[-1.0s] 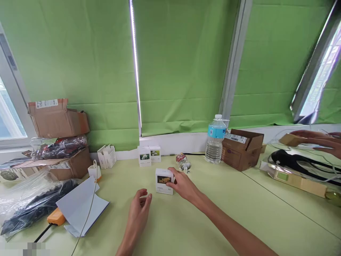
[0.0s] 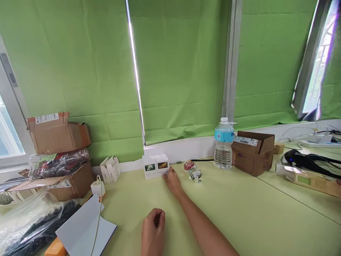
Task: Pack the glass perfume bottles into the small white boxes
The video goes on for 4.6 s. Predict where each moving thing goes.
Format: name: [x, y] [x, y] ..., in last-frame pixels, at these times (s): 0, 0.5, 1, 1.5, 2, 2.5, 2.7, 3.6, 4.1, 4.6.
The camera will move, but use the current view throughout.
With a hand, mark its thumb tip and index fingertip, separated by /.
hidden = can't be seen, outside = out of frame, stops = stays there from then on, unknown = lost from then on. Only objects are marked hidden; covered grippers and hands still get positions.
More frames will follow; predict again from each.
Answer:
open white box with printed text: [113, 170] [113, 170] [113, 170] [113, 170] [113, 166] [114, 166] [116, 166] [166, 207] [170, 205] [170, 204]
left hand: [165, 214]/[167, 220] [166, 214]/[167, 220] [155, 207]/[158, 209] [149, 201]/[146, 198] [124, 170]/[119, 168] [122, 167]/[118, 166] [122, 166]/[117, 165] [159, 201]/[154, 193] [150, 212]/[148, 209] [150, 214]/[148, 212]
right hand: [164, 175]/[167, 169] [165, 184]/[169, 173] [166, 245]/[161, 220] [166, 246]/[160, 226] [167, 244]/[160, 227] [168, 242]/[161, 226] [168, 242]/[161, 227] [174, 221]/[172, 198] [180, 217]/[173, 202] [181, 223]/[174, 200]

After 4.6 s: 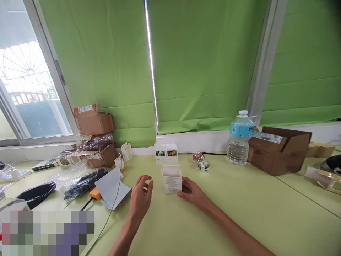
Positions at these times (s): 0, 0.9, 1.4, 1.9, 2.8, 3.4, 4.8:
white cardboard insert: [117, 191] [117, 191] [116, 185] [116, 183] [136, 178] [167, 186] [178, 189]
left hand: [154, 181]/[154, 182] [132, 185]/[131, 187] [133, 191]/[130, 195] [126, 195]/[127, 196] [124, 177]/[121, 175] [173, 204]/[173, 205] [167, 193]/[171, 187]
right hand: [179, 194]/[176, 179] [186, 176]/[177, 178] [186, 177]/[177, 178] [185, 178]/[176, 179] [182, 198]/[177, 194] [170, 223]/[163, 201] [180, 195]/[172, 196]

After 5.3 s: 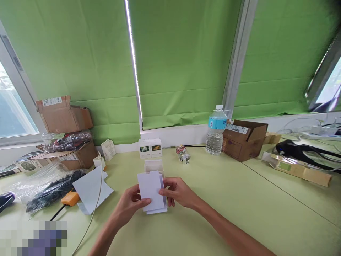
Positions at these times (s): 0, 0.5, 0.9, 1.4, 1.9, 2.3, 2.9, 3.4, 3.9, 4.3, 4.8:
open white box with printed text: [155, 167] [155, 167] [155, 167] [155, 167] [150, 184] [151, 188] [151, 189] [153, 189] [153, 189] [154, 188] [156, 187]
white cardboard insert: [152, 192] [153, 198] [155, 198] [163, 178] [165, 168] [165, 164] [164, 168] [161, 169] [158, 171] [157, 175] [157, 176]
left hand: [151, 200]/[153, 192] [150, 206]/[152, 196] [152, 205]/[153, 197] [146, 180]/[144, 169] [152, 178]/[151, 170] [155, 183]/[154, 172] [154, 183]/[153, 172] [154, 184]/[154, 173] [153, 184]/[147, 163] [153, 184]/[145, 163] [154, 187]/[146, 166]
right hand: [160, 191]/[158, 192] [160, 201]/[156, 192] [160, 202]/[155, 194] [169, 178]/[168, 177] [171, 170]/[169, 165] [170, 168]/[170, 164] [169, 170]/[168, 166] [169, 170]/[168, 160] [169, 173]/[167, 156] [165, 180]/[161, 176] [165, 180]/[160, 171]

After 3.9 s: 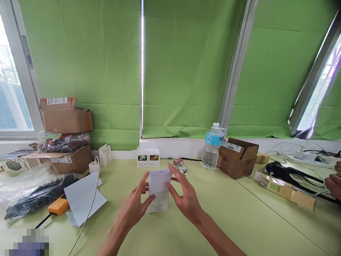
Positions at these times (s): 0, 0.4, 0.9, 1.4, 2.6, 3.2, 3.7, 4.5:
open white box with printed text: [158, 201] [158, 199] [158, 199] [158, 198] [148, 184] stops
white cardboard insert: [159, 182] [157, 186] [157, 187] [157, 187] [147, 176] stops
clear round glass perfume bottle: [182, 169] [182, 169] [182, 169] [182, 169] [182, 169] [183, 170] [183, 171] [174, 197]
small silver perfume cap: [183, 174] [183, 174] [183, 174] [183, 174] [183, 174] [183, 175] [182, 176] [178, 205]
left hand: [153, 196]/[148, 173] [152, 195]/[146, 172] [153, 198]/[146, 175] [154, 202]/[154, 185] [144, 194]/[143, 182] [141, 184]/[135, 176] [148, 194]/[149, 188] [162, 206]/[161, 199]
right hand: [170, 185]/[169, 168] [165, 192]/[161, 187] [165, 192]/[160, 182] [167, 190]/[166, 189] [193, 174]/[191, 170] [184, 168]/[185, 165] [184, 173]/[184, 171] [180, 203]/[177, 196]

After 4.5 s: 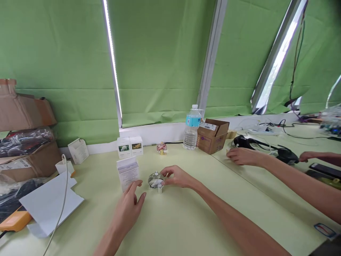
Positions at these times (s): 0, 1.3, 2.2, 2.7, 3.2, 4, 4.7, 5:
clear round glass perfume bottle: [156, 181] [149, 183] [146, 185] stops
right hand: [162, 185]/[159, 179] [157, 173]/[154, 172] [153, 177]/[146, 175] [152, 175]/[148, 179] [151, 175]/[147, 179] [152, 174]/[150, 181] stops

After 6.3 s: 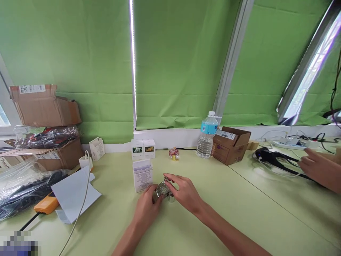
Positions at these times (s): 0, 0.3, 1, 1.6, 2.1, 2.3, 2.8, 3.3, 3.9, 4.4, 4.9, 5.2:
small silver perfume cap: [172, 198] [172, 198] [172, 198] [182, 183] [169, 175] [164, 178] stops
left hand: [162, 196]/[162, 190] [162, 196]/[162, 190] [161, 195]/[160, 188] [161, 194]/[159, 188] [160, 194]/[160, 189] [160, 194]/[159, 188] [160, 194]/[159, 189] [160, 195]/[160, 189] [161, 194]/[160, 188] [160, 195]/[160, 189] [159, 190]/[157, 184] [140, 179]/[137, 169]
right hand: [168, 182]/[163, 176] [168, 184]/[162, 178] [171, 181]/[174, 186] [179, 183]/[177, 186] [169, 178]/[165, 171] [166, 182]/[161, 174] [166, 182]/[160, 177] [166, 176]/[164, 189] [166, 180]/[163, 181] [166, 181]/[163, 182] [166, 186]/[164, 174] [165, 191]/[166, 188]

